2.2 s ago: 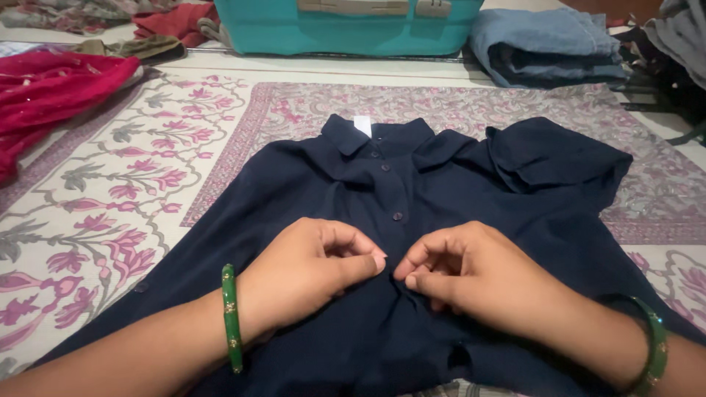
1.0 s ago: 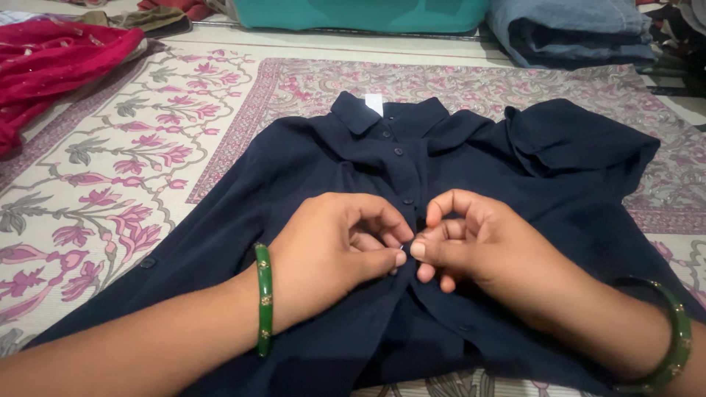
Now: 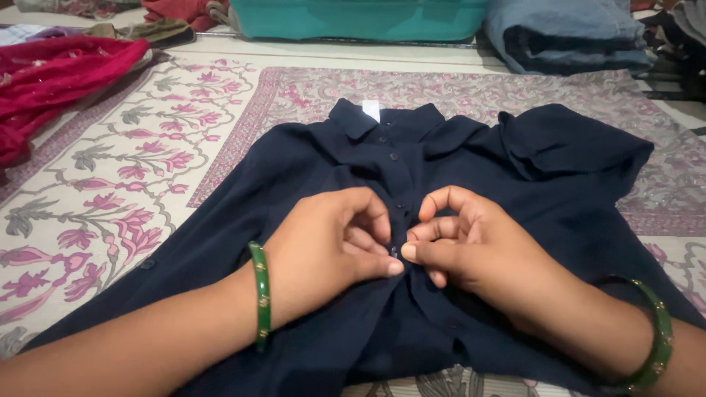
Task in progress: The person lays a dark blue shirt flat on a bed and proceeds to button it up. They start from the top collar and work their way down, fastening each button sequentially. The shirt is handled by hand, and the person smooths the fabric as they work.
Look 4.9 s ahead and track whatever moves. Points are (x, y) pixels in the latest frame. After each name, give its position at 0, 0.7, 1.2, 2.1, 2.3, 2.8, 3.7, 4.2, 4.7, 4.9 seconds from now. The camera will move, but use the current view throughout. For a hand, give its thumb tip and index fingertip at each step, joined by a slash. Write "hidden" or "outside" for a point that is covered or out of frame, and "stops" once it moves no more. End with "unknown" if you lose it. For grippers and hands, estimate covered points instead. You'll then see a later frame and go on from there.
dark blue button-up shirt: (402, 232) (400, 238) (395, 239) (398, 239) (398, 202) (395, 148) (388, 148) (384, 144) (388, 145) (377, 140)
left hand: (397, 266)/(386, 245) (387, 264)/(383, 265) (380, 254)/(384, 255) (262, 145)/(255, 135) (253, 78)/(234, 68) (344, 166)/(324, 136) (330, 201)/(335, 190) (323, 223)/(337, 214) (356, 227)/(355, 218) (367, 236)/(366, 227)
right hand: (413, 250)/(421, 224) (407, 265)/(417, 242) (400, 274)/(408, 253) (530, 155)/(537, 142) (544, 94)/(556, 77) (470, 162)/(473, 127) (587, 141)/(569, 138) (471, 249)/(463, 235) (495, 218)/(493, 168) (458, 240)/(465, 182)

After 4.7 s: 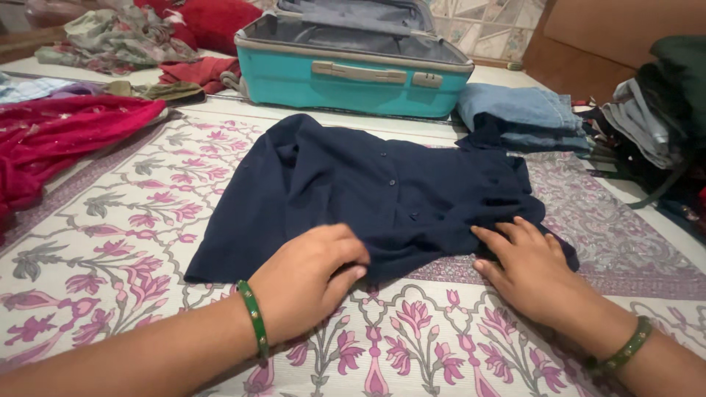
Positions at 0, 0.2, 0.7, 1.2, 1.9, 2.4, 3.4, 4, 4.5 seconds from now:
dark blue button-up shirt: (388, 201) (388, 202) (388, 218) (391, 212) (395, 214) (396, 215) (390, 223) stops
left hand: (364, 272)/(363, 264) (378, 281)/(376, 273) (389, 362)/(389, 355) (379, 275)/(376, 277) (380, 284)/(376, 287) (376, 301)/(375, 305) (383, 304)/(385, 303) (372, 305)/(373, 303) (381, 358)/(387, 350)
right hand: (479, 266)/(475, 222) (449, 286)/(454, 235) (528, 235)/(519, 232) (429, 353)/(427, 304) (479, 301)/(482, 283) (443, 296)/(443, 280) (496, 310)/(487, 300) (509, 262)/(501, 248) (572, 318)/(545, 304)

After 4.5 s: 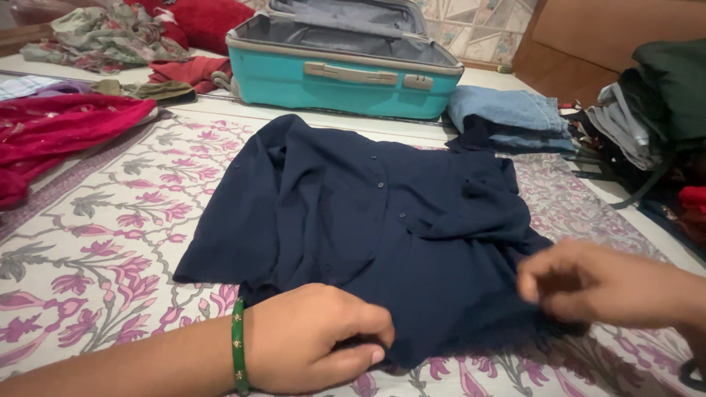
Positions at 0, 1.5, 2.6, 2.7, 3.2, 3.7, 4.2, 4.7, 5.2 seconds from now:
dark blue button-up shirt: (377, 226) (389, 240) (388, 238) (390, 241) (407, 238) (405, 244) (387, 245) (389, 245) (383, 244)
left hand: (372, 360)/(377, 351) (339, 305)/(342, 256) (323, 334)/(295, 304) (322, 329)/(308, 307) (358, 369)/(404, 384) (368, 235)/(377, 227) (387, 230)/(365, 222) (380, 221)/(369, 221) (365, 213)/(367, 217)
right hand: (557, 318)/(532, 304) (501, 272)/(488, 267) (525, 332)/(490, 311) (526, 343)/(488, 319) (486, 386)/(459, 384) (449, 218)/(443, 214) (394, 216)/(391, 214) (390, 219)/(389, 218) (386, 218)/(382, 216)

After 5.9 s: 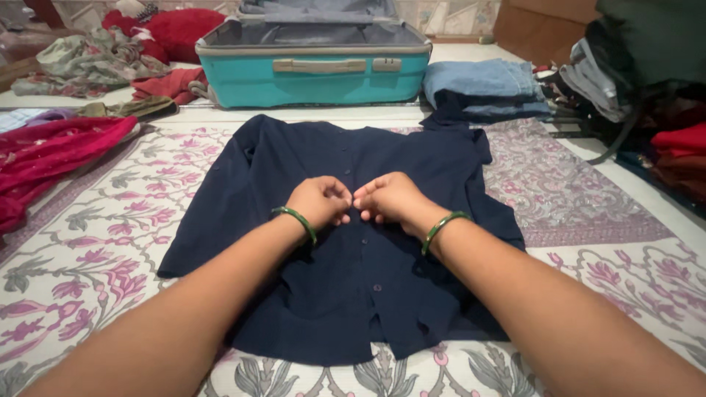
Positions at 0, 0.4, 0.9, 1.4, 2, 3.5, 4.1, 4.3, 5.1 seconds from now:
dark blue button-up shirt: (362, 229) (360, 226) (357, 224) (358, 224) (363, 221) (358, 220) (356, 213) stops
left hand: (348, 200)/(348, 201) (356, 207)/(348, 203) (354, 202)/(350, 200) (358, 209)/(350, 201) (353, 186)/(347, 187) (346, 218)/(347, 223) (348, 223)/(352, 226) (348, 222)/(354, 225) (359, 239)/(358, 226)
right hand: (359, 203)/(357, 199) (362, 199)/(359, 191) (365, 193)/(371, 180) (367, 199)/(375, 188) (368, 197)/(373, 192) (371, 228)/(374, 225) (371, 225)/(364, 221) (367, 230)/(364, 222) (372, 229)/(374, 216)

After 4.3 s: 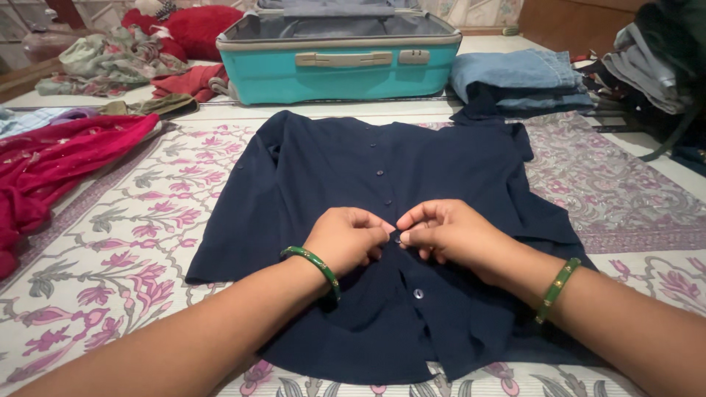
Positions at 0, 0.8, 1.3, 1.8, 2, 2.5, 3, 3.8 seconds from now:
left hand: (384, 231)/(390, 234) (398, 250)/(396, 236) (398, 253)/(395, 236) (398, 251)/(396, 238) (393, 246)/(396, 236) (398, 262)/(383, 254) (405, 317)/(369, 297) (386, 283)/(390, 284)
right hand: (406, 240)/(400, 231) (410, 238)/(411, 224) (405, 239)/(412, 220) (407, 241)/(418, 226) (407, 240)/(418, 228) (421, 272)/(420, 265) (417, 295)/(419, 292) (413, 279)/(408, 283)

